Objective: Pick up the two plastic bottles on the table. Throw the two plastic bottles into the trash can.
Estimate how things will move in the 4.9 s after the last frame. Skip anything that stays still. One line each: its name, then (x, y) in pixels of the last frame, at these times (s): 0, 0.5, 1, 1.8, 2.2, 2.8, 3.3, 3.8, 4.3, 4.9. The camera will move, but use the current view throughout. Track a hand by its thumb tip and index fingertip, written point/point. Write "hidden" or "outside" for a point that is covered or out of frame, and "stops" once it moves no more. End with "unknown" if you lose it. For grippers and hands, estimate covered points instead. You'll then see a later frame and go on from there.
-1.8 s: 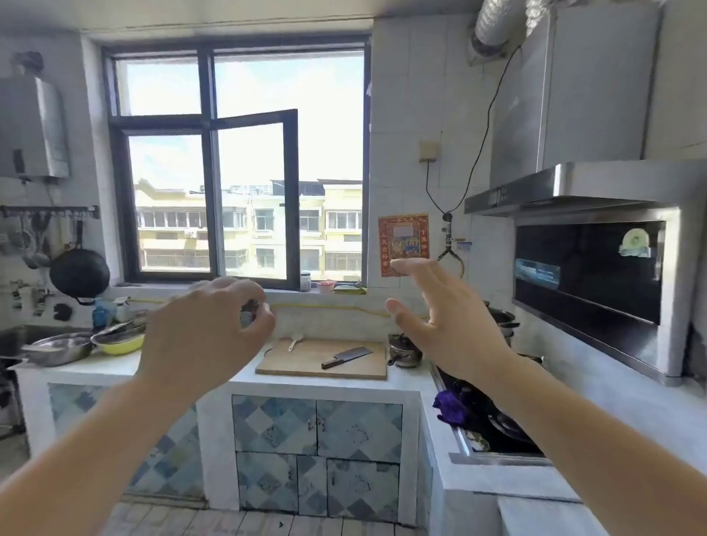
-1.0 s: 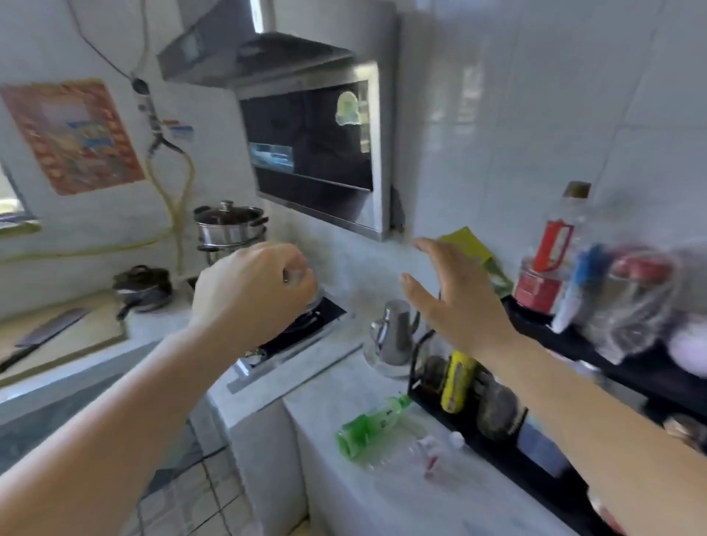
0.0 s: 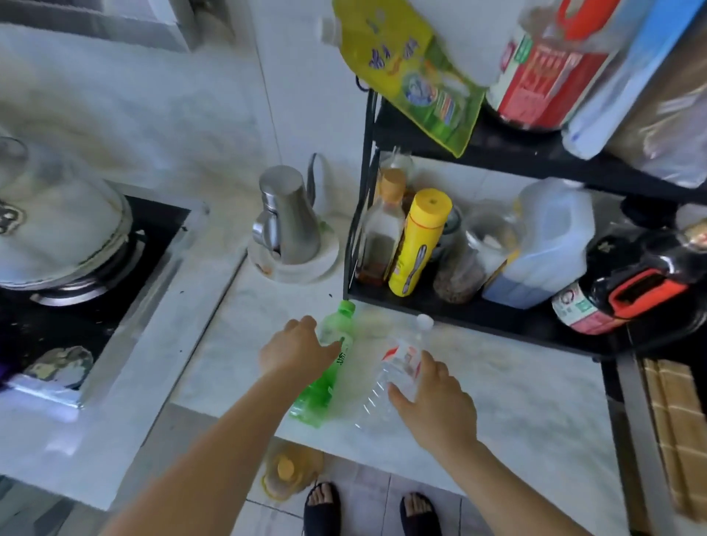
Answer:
green plastic bottle: (325, 368) (320, 367) (152, 433) hidden hidden hidden hidden hidden hidden hidden
clear bottle with red label: (393, 374) (400, 380) (299, 368) hidden hidden hidden hidden hidden hidden hidden
left hand: (338, 338)/(312, 322) (334, 369)/(308, 344) (174, 430)/(112, 428) unknown
right hand: (388, 378)/(421, 351) (381, 389)/(430, 356) (283, 418)/(312, 332) unknown

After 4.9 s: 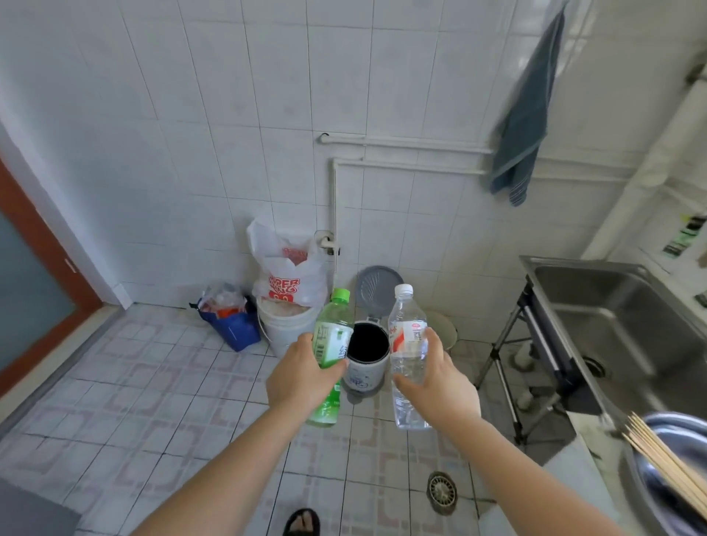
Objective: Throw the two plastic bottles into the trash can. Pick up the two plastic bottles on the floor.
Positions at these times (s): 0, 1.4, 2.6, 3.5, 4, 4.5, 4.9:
green plastic bottle: (330, 356) (356, 280) (361, 339) hidden hidden hidden hidden
clear bottle with red label: (409, 356) (379, 285) (373, 334) hidden hidden hidden hidden
left hand: (347, 357)/(320, 345) (365, 274)/(354, 279) (365, 334)/(357, 337) (342, 235)/(341, 228) (311, 148)/(304, 136) (192, 162)/(166, 145) outside
right hand: (397, 373)/(427, 327) (373, 285)/(388, 279) (370, 332)/(377, 332) (361, 239)/(366, 230) (344, 152)/(344, 138) (236, 145)/(226, 128) outside

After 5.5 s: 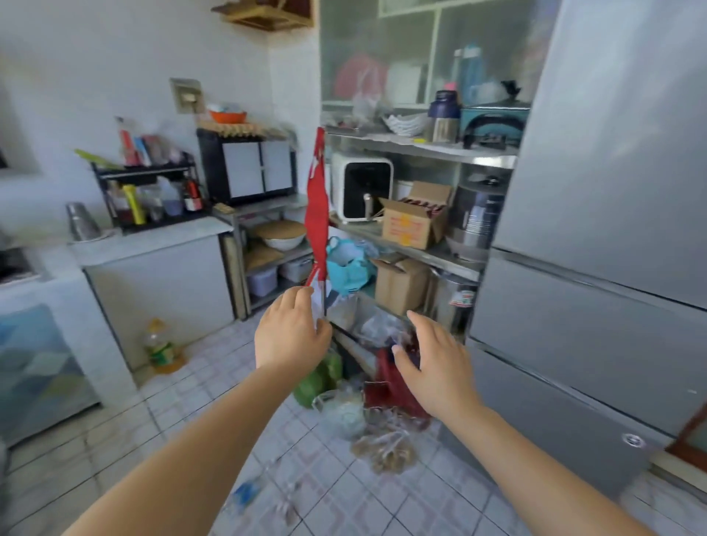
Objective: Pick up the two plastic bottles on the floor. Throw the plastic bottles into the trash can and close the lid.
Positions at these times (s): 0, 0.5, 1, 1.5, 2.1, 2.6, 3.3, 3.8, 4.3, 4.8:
clear bottle with blue label: (246, 493) (246, 493) (246, 493) (246, 493) (246, 493) (250, 490) (254, 397) (278, 297) (394, 291) outside
clear bottle with red label: (285, 507) (285, 507) (285, 507) (285, 507) (285, 507) (278, 506) (295, 397) (322, 307) (449, 334) outside
left hand: (320, 315)/(309, 290) (246, 287)/(234, 272) (201, 327)/(192, 319) (209, 379)/(207, 370) (237, 465)/(232, 458) (251, 491)/(242, 479) (254, 397)/(245, 392) (274, 302)/(267, 295) (385, 303)/(384, 289) outside
right hand: (395, 344)/(408, 309) (292, 301)/(298, 279) (238, 326)/(243, 311) (245, 377)/(257, 368) (267, 472)/(279, 464) (269, 512)/(293, 496) (289, 401)/(309, 386) (312, 309)/(335, 297) (426, 329)/(476, 327) unknown

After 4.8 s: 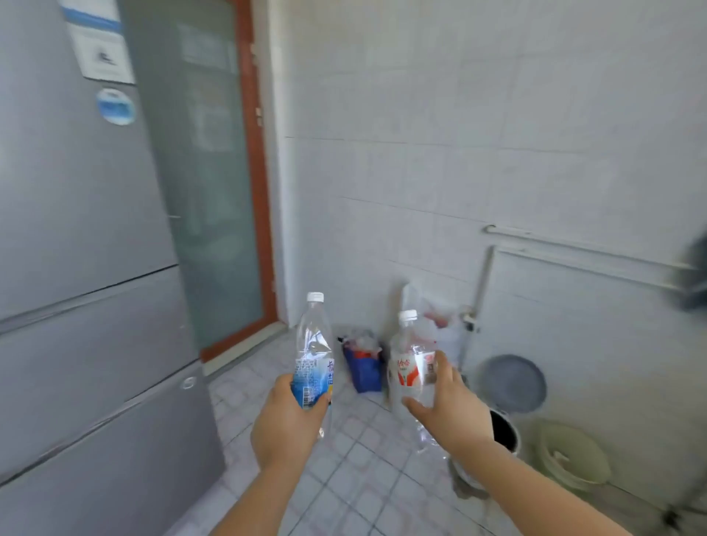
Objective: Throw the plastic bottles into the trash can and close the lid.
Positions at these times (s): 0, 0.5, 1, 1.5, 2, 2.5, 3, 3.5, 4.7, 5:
clear bottle with blue label: (313, 366) (443, 316) (474, 306) (500, 319) (484, 387) (476, 425) (476, 429) (473, 424) stops
clear bottle with red label: (416, 381) (509, 336) (529, 321) (545, 328) (521, 392) (503, 426) (496, 425) (496, 410) stops
left hand: (330, 389)/(302, 380) (451, 327)/(434, 317) (479, 310)/(466, 304) (508, 318)/(495, 314) (491, 380)/(481, 378) (484, 416)/(473, 416) (483, 418)/(472, 417) (485, 394)/(477, 393) (520, 278)/(514, 273) (512, 323)/(510, 317)
right hand: (405, 392)/(440, 346) (497, 336)/(529, 315) (518, 318)/(550, 309) (538, 326)/(558, 321) (514, 388)/(531, 388) (496, 420)/(509, 425) (489, 418)/(502, 424) (502, 403)/(512, 404) (548, 287)/(561, 280) (534, 333)/(546, 328)

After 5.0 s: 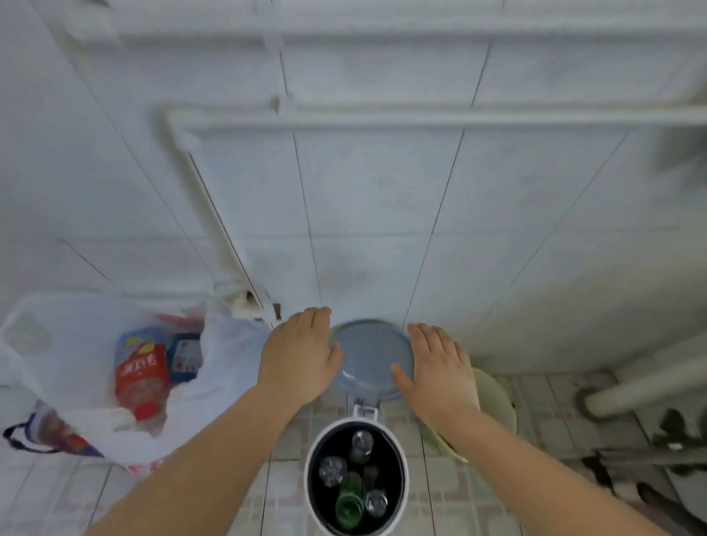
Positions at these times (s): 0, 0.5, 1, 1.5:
gray trash can lid: (370, 359) (377, 357) (376, 361) (363, 434)
left hand: (332, 348)/(324, 321) (360, 349)/(352, 326) (354, 364)/(349, 335) (335, 460)/(335, 425)
right hand: (393, 358)/(414, 317) (393, 357)/(405, 327) (390, 369)/(403, 337) (378, 483)/(394, 438)

